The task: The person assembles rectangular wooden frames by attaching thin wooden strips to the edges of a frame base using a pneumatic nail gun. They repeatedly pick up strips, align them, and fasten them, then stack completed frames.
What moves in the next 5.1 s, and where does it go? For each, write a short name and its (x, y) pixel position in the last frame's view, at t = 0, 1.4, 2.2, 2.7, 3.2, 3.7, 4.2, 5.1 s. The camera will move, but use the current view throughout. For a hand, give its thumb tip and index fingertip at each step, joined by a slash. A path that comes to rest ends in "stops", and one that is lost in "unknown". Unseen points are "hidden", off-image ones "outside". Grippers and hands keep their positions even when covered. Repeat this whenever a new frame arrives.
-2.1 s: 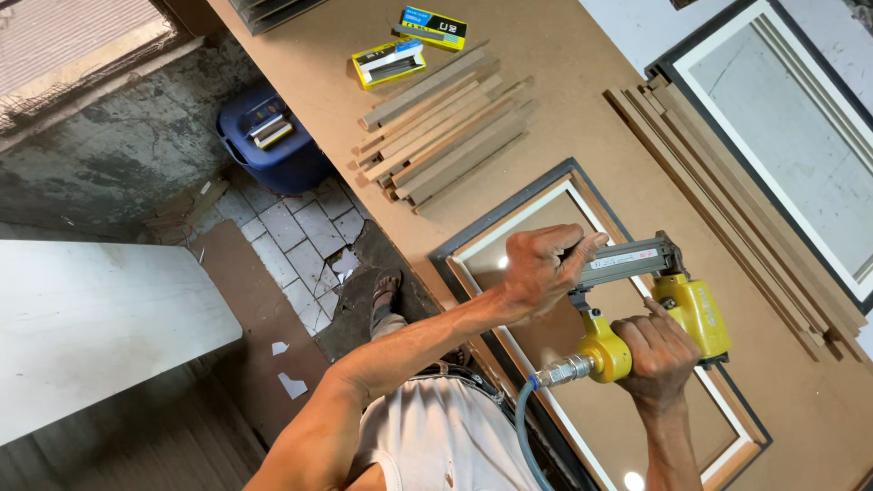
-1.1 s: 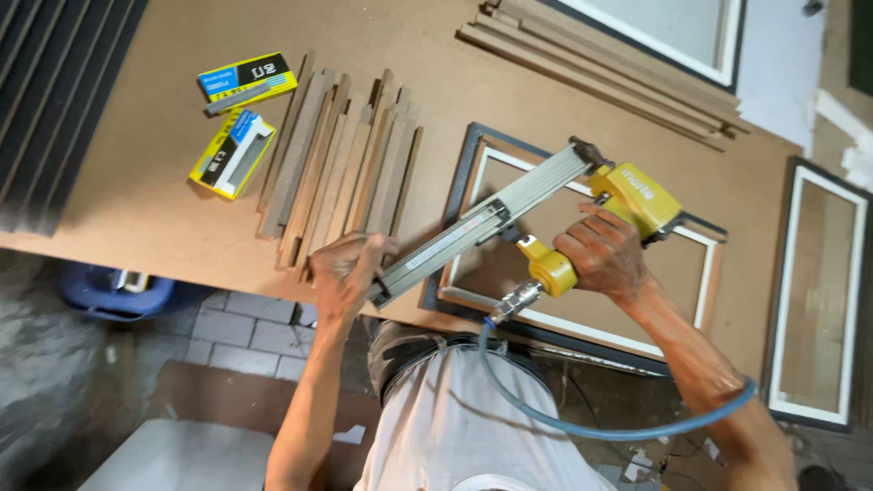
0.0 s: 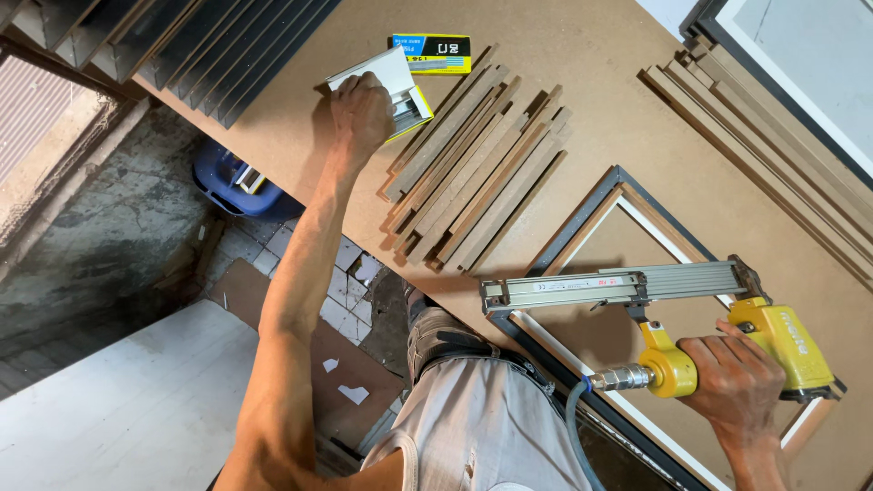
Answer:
yellow pneumatic nail gun: (703, 334) (652, 354) (708, 376) (726, 362) (614, 303) (608, 301) (615, 302) outside
black and white glazed frame: (662, 341) (662, 341) (662, 341) (662, 341) (662, 341) (662, 341) (662, 341) (598, 334)
left hand: (391, 104)/(386, 105) (605, 290)/(618, 287) (509, 287)/(531, 293) (522, 277)/(514, 262) (511, 284)/(512, 272) (525, 282)/(521, 272) (521, 281)/(519, 271) (415, 248)/(414, 234)
right hand: (672, 347)/(687, 348) (609, 377)/(619, 375) (639, 387)/(653, 383) (699, 374)/(713, 364) (614, 321)/(623, 322) (621, 315)/(625, 314) (626, 319)/(629, 315) outside

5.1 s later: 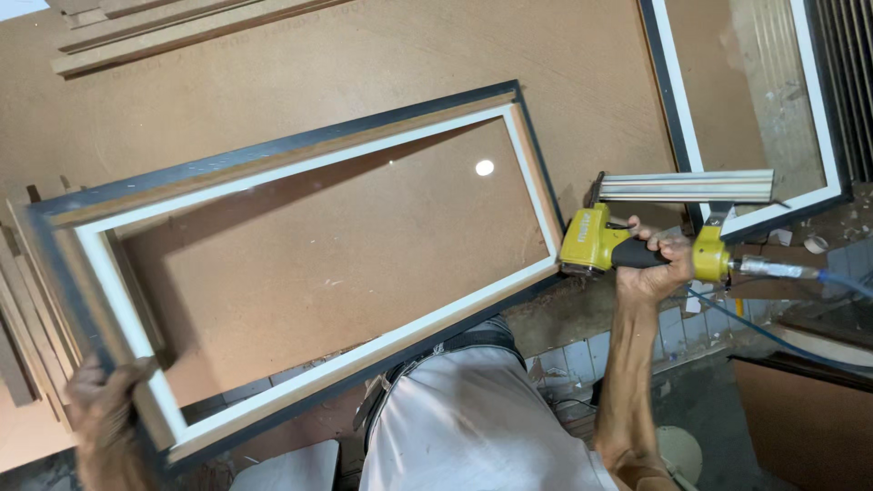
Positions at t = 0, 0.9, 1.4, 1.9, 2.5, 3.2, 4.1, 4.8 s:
yellow pneumatic nail gun: (641, 229) hidden hidden hidden (547, 197) (547, 197) (547, 197) (580, 192)
black and white glazed frame: (321, 266) outside hidden hidden hidden hidden hidden hidden
black and white glazed frame: outside outside outside outside outside outside (179, 176) (313, 208)
left hand: (147, 370)/(139, 361) outside unknown
right hand: (661, 248)/(662, 254) outside unknown

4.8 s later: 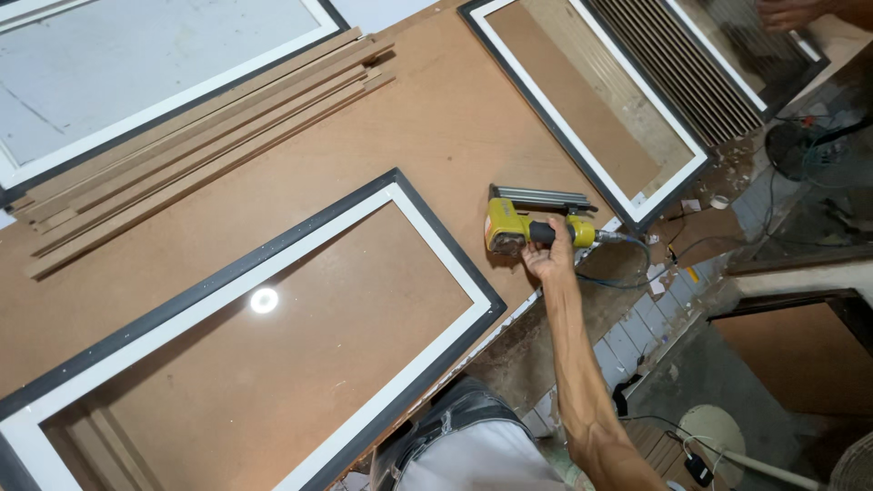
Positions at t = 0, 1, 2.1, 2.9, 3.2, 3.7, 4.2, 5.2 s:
yellow pneumatic nail gun: (536, 222) (553, 212) (552, 215) (548, 207) (482, 192) (461, 197) (461, 200) (405, 241)
long wooden strip: hidden (228, 162) (294, 258) (295, 268) (293, 271) (294, 282) stops
left hand: (127, 446)/(121, 466) (238, 183)/(229, 174) (316, 252)/(314, 239) (351, 225)/(353, 215) (358, 223)/(358, 214) (362, 223)/(364, 217) (364, 226)/(366, 218) (327, 248)/(330, 242)
right hand: (552, 210)/(545, 219) (558, 222)/(568, 213) (555, 224)/(562, 219) (554, 220)/(558, 217) (495, 207)/(499, 203) (474, 211)/(476, 207) (473, 216)/(477, 214) (422, 259)/(425, 254)

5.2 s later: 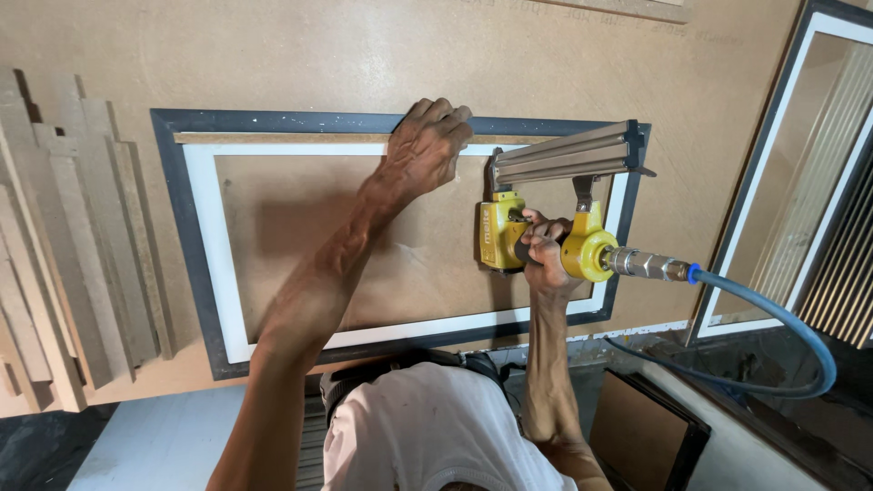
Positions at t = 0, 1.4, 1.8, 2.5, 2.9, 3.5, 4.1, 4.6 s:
yellow pneumatic nail gun: (546, 215) (444, 219) (450, 189) (420, 171) (425, 165) (286, 128) (306, 180) (298, 230)
long wooden strip: (396, 139) (414, 138) (416, 121) stops
short wooden strip: (146, 251) (146, 251) (137, 249) (187, 225) (198, 234) (209, 234) (204, 240) (195, 259)
left hand: (457, 139)/(464, 134) (311, 133)/(319, 116) (187, 247)/(157, 228) (223, 214)/(192, 197) (216, 209)/(200, 199) (250, 217)/(220, 204) (250, 229)/(221, 216) (242, 275)/(228, 270)
right hand: (540, 240)/(550, 241) (443, 240)/(464, 223) (459, 208)/(470, 191) (429, 190)/(432, 180) (443, 188)/(442, 179) (329, 153)/(323, 148) (355, 203)/(348, 200) (346, 248)/(346, 251)

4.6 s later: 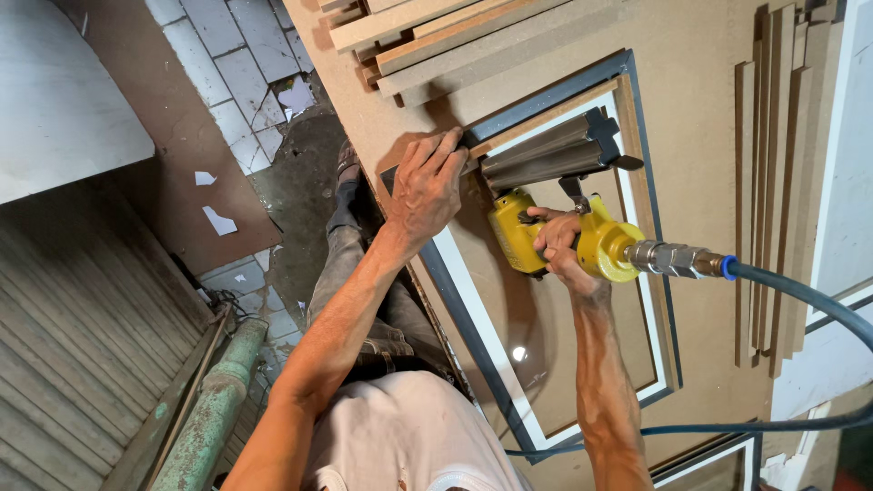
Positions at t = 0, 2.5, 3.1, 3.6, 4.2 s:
yellow pneumatic nail gun: (557, 207) (566, 481) outside outside outside
short wooden strip: (511, 134) (602, 443) stops
long wooden strip: hidden hidden (742, 215) (733, 211) (674, 221)
left hand: (456, 162)/(461, 149) (776, 297)/(766, 295) (754, 223)/(772, 220) (732, 216)/(772, 207) (667, 227)/(678, 222)
right hand: (556, 252)/(562, 255) (559, 486)/outside outside outside outside

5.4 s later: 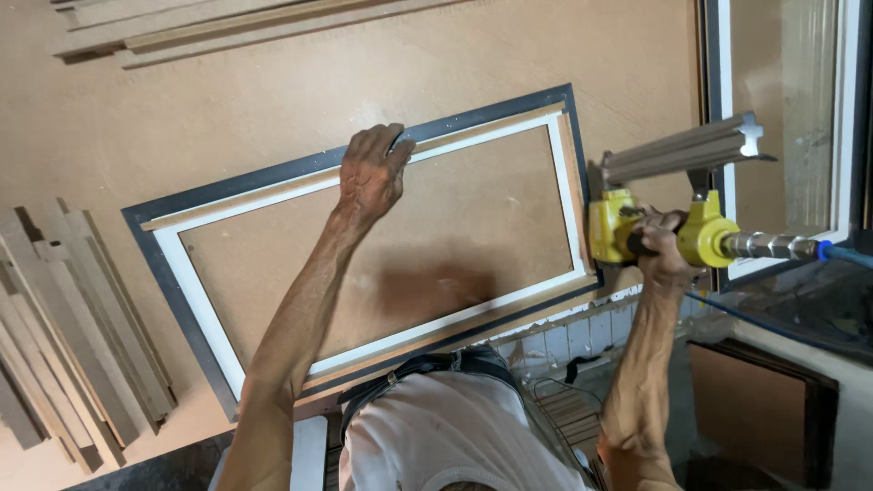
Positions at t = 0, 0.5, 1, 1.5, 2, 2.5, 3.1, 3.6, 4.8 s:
yellow pneumatic nail gun: (657, 207) (573, 173) (557, 188) (484, 197) (463, 208) (348, 227) (387, 232) (360, 197) (339, 196)
long wooden strip: (355, 166) (345, 174) (345, 177) (342, 172) (351, 163) (342, 163) (342, 163) (328, 158) (328, 158)
short wooden strip: hidden hidden hidden hidden hidden (163, 278) (163, 278) (150, 293) (213, 273)
left hand: (405, 156)/(409, 141) (412, 159)/(414, 147) (414, 160)/(416, 148) (391, 161)/(398, 152) (373, 156)/(377, 150) (272, 186)/(283, 184) (275, 188)/(283, 179) (141, 312)/(120, 302) (212, 274)/(185, 268)
right hand: (651, 224)/(659, 228) (575, 191)/(583, 193) (558, 213)/(566, 214) (483, 222)/(493, 221) (464, 232)/(474, 211) (354, 250)/(359, 234) (396, 253)/(405, 231) (374, 210)/(371, 198) (363, 209)/(355, 200)

